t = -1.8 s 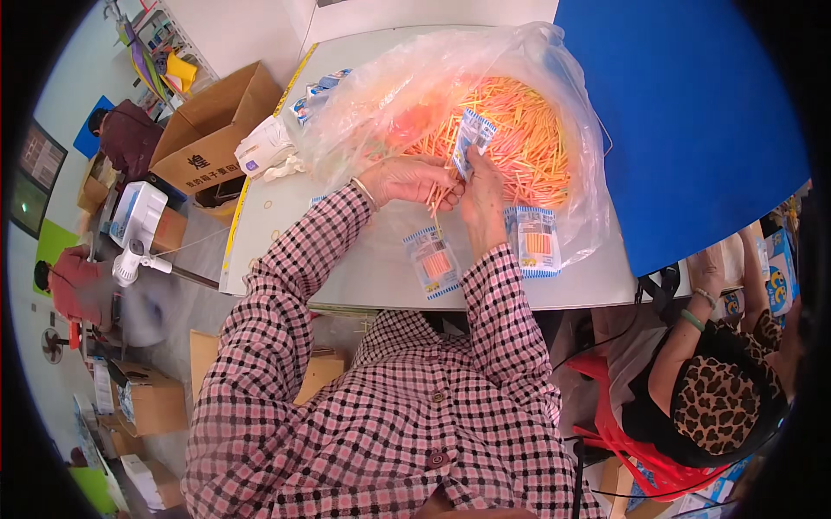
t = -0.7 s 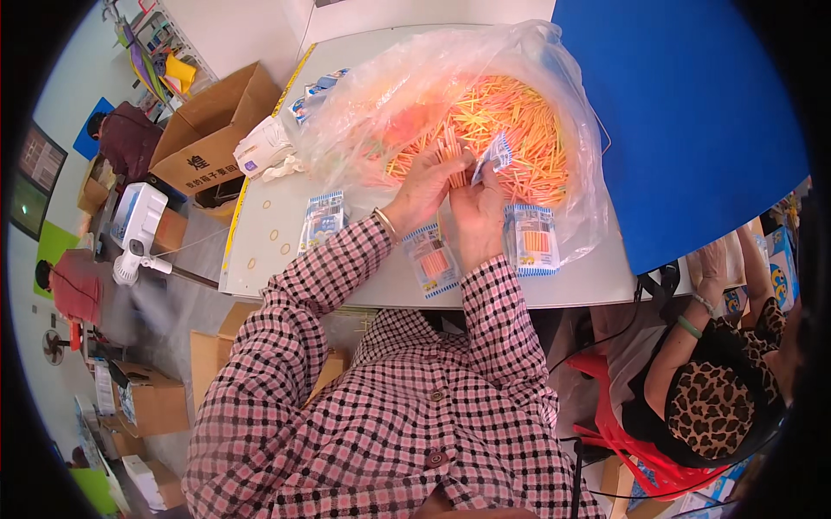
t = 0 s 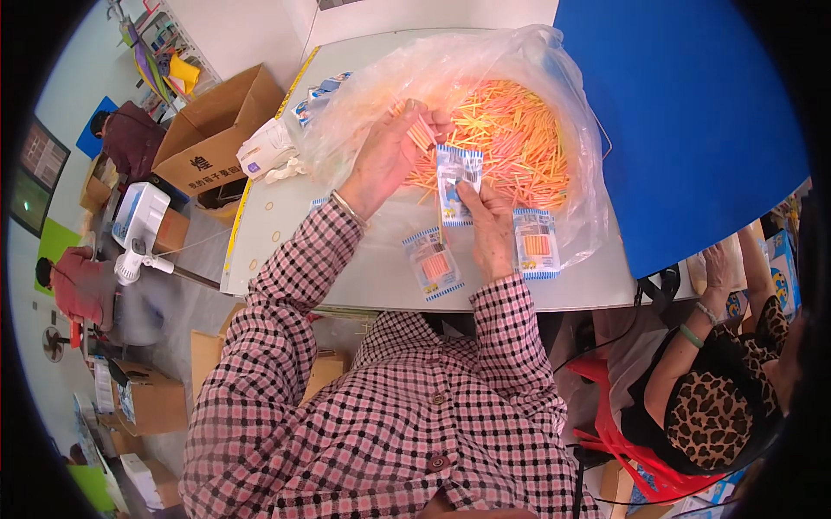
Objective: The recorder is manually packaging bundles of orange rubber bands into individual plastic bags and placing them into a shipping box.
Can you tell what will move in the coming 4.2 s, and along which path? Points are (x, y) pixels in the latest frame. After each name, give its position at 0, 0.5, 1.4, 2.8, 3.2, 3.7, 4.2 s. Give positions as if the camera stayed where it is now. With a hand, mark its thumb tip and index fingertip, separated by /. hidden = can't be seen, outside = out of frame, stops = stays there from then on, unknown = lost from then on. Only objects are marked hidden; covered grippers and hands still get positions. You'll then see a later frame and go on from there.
blue-and-white plastic packet: (458, 184) (450, 211) (449, 215) (497, 202) (465, 216) (464, 219) (460, 223)
bunch of orange and pink sticks: (421, 134) (433, 152) (446, 213) (492, 208) (462, 223) (461, 228) (457, 229)
few yellow and pink sticks: hidden hidden hidden hidden (461, 137) (459, 165) (467, 177)
left hand: (413, 103)/(429, 111) (438, 141)/(454, 154) (453, 186)/(464, 172) (438, 183)/(443, 175) (465, 157)/(472, 119) (459, 169)/(468, 160) (467, 179)/(475, 181)
right hand: (467, 186)/(457, 181) (455, 211)/(445, 211) (460, 214)/(448, 210) (507, 208)/(492, 202) (473, 218)/(456, 218) (474, 220)/(455, 216) (469, 224)/(452, 217)

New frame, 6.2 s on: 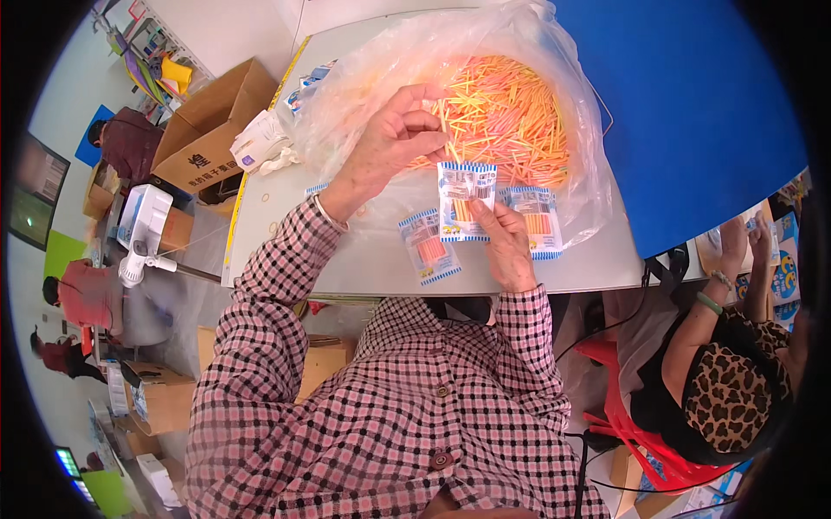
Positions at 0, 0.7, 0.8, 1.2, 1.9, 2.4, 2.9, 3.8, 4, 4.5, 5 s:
blue-and-white plastic packet: (466, 201) (464, 205) (464, 206) (470, 198) (466, 187) (459, 188) (454, 196) (426, 247) stops
blue-and-white plastic packet: (322, 197) (322, 197) (322, 197) (322, 197) (322, 197) (322, 197) (322, 197) (316, 216) (319, 214) (382, 209) (454, 220)
bunch of orange and pink sticks: (464, 210) (462, 213) (461, 214) (466, 207) (465, 197) (459, 196) (451, 206) (427, 247) (427, 247) hidden hidden
single yellow stick: (443, 127) (469, 165) hidden hidden hidden hidden hidden hidden hidden hidden hidden
left hand: (444, 137)/(451, 111) (458, 161)/(470, 147) (459, 167)/(473, 155) (468, 177)/(484, 152) (462, 192)/(467, 140) (457, 195)/(460, 150) (451, 191)/(461, 155) (336, 208)/(333, 181) (329, 206)/(327, 185) (388, 190)/(391, 173) (438, 196)/(442, 182)
right hand: (476, 203)/(460, 199) (474, 207)/(458, 203) (473, 208)/(457, 204) (482, 201)/(463, 196) (478, 201)/(466, 199) (473, 201)/(464, 205) (463, 205)/(453, 201) (439, 230)/(453, 206) (435, 231)/(448, 209) (420, 220)/(426, 200) (453, 214)/(450, 209)

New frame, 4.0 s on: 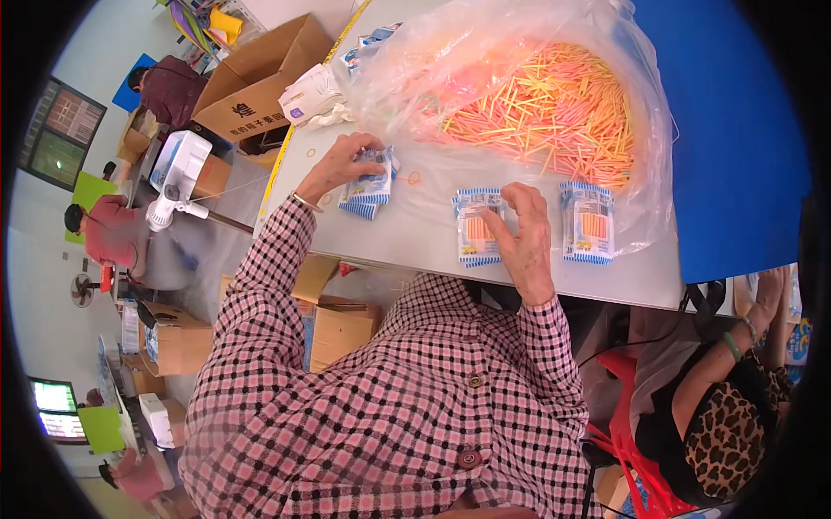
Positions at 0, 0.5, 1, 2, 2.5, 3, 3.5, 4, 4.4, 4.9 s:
blue-and-white plastic packet: (370, 176) (448, 182) (526, 207) (539, 194) (540, 197) (535, 197) (517, 205) (529, 196) (524, 194) (515, 202)
bunch of pink sticks: hidden hidden hidden hidden hidden (508, 103) (466, 146) (484, 141) (488, 145) (500, 105)
left hand: (379, 170)/(379, 148) (448, 162)/(453, 145) (500, 178)/(506, 164) (567, 111)/(560, 105) (569, 105)/(554, 100) (532, 91)/(525, 106) (482, 146)/(460, 156) (489, 144)/(487, 166) (495, 136)/(507, 148) (508, 94)/(525, 107)
right hand: (489, 213)/(506, 193) (477, 200)/(486, 180) (512, 199)/(509, 193) (517, 196)/(519, 198) (517, 194)/(520, 202) (519, 193)/(519, 203) (516, 201)/(512, 216) (528, 197)/(520, 208) (529, 196)/(522, 207) (520, 201)/(510, 209)

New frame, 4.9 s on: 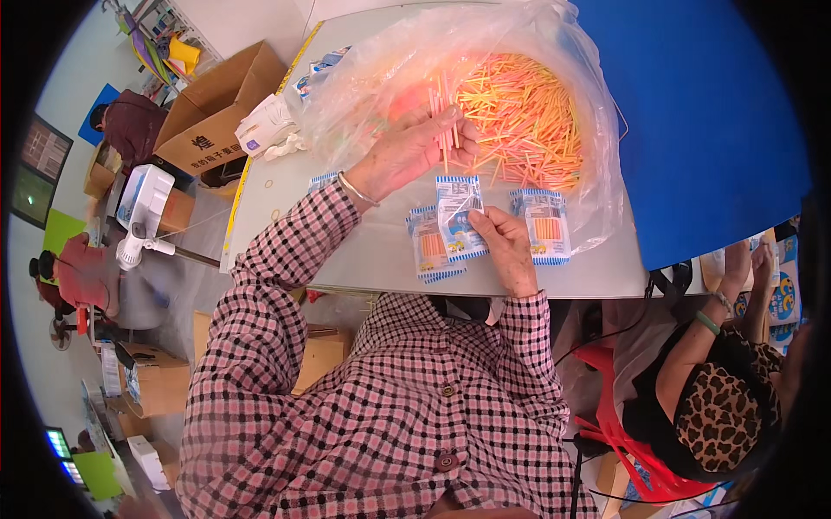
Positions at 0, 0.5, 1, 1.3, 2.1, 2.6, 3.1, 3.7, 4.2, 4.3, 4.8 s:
blue-and-white plastic packet: (461, 218) (456, 223) (460, 212) (460, 206) (546, 192) (478, 203) (469, 216) (470, 217) (470, 213) (468, 214) (442, 241)
bunch of pink sticks: (444, 123) (453, 155) (455, 209) (456, 213) (539, 197) (473, 210) (460, 222) (465, 221) (465, 221) (464, 221) (443, 248)
few yellow and pink sticks: hidden hidden hidden hidden hidden (467, 114) (477, 152) (472, 170) hidden hidden hidden
left hand: (452, 111)/(469, 122) (464, 157)/(480, 169) (461, 175)/(477, 168) (464, 189)/(480, 171) (486, 150)/(475, 142) (473, 108)/(478, 121) (483, 153)/(486, 164) (476, 176)/(491, 172) (472, 193)/(488, 170) (470, 195)/(487, 171) (438, 223)/(447, 198)
right hand: (472, 214)/(463, 222) (469, 217)/(456, 223) (474, 212)/(463, 209) (470, 209)/(460, 203) (542, 204)/(533, 196) (481, 210)/(472, 209) (475, 217)/(458, 221) (480, 213)/(461, 214) (483, 212)/(462, 213) (476, 219)/(460, 216) (456, 232)/(468, 211)

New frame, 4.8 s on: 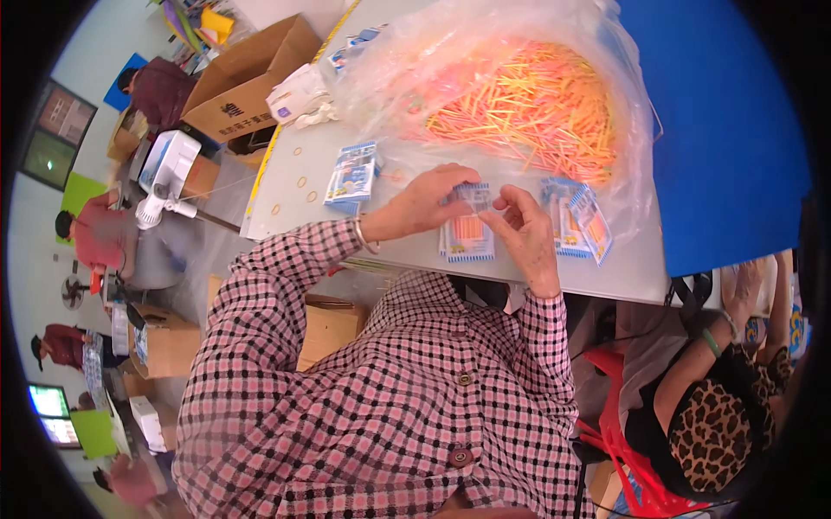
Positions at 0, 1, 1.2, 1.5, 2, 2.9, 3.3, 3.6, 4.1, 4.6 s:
blue-and-white plastic packet: (352, 173) (436, 174) (481, 185) (492, 190) (498, 184) (491, 181) (504, 183) (553, 136) (524, 114) (518, 116)
bunch of yellow and orange sticks: hidden hidden hidden hidden hidden hidden hidden (475, 155) (490, 170) (487, 173)
left hand: (466, 203)/(477, 178) (437, 153)/(442, 136) (483, 166)/(490, 150) (488, 170)/(490, 160) (531, 117)/(515, 120) (534, 115)/(529, 103) (500, 107)/(492, 111) (491, 134)/(498, 151) (506, 155)/(510, 172) (507, 159)/(512, 172)
right hand: (483, 214)/(497, 194) (468, 191)/(482, 174) (482, 194)/(481, 188) (494, 192)/(491, 188) (501, 188)/(498, 192) (493, 186)/(494, 199) (504, 184)/(497, 186) (552, 142)/(544, 133) (530, 117)/(522, 114) (524, 118)/(514, 116)

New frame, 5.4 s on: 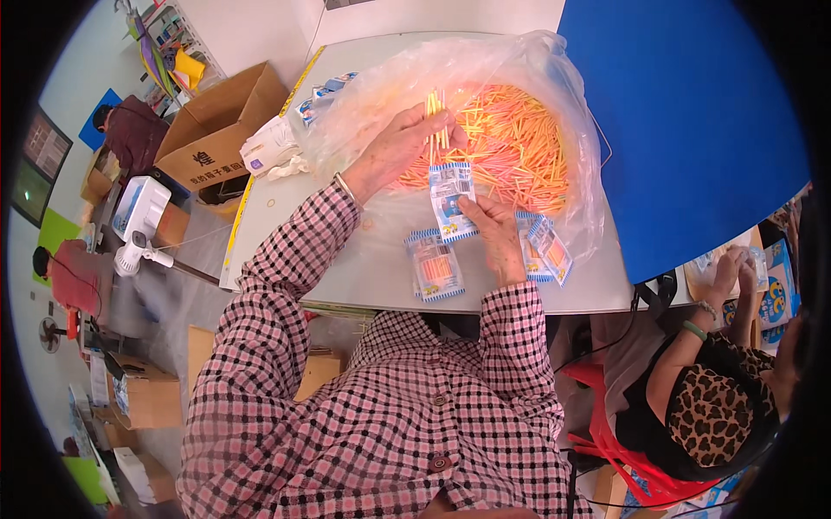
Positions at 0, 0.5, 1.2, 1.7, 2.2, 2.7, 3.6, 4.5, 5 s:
blue-and-white plastic packet: (453, 201) (452, 210) (445, 221) (450, 224) (454, 208) (452, 208) (459, 218) (435, 264) (438, 261)
bunch of yellow and orange sticks: (438, 123) (426, 127) (437, 157) (443, 164) (450, 211) (450, 215) (461, 225) (435, 268) (442, 269)
left hand: (445, 116)/(459, 124) (431, 112)/(447, 123) (445, 150)/(460, 158) (454, 165)/(471, 168) (454, 170)/(466, 165) (456, 187)/(469, 168) unknown
right hand: (462, 201)/(455, 195) (460, 209)/(452, 202) (456, 222)/(448, 210) (459, 223)/(450, 223) (465, 211)/(455, 204) (453, 217)/(445, 209) (458, 229)/(452, 226) (438, 265)/(453, 240) (446, 260)/(458, 238)

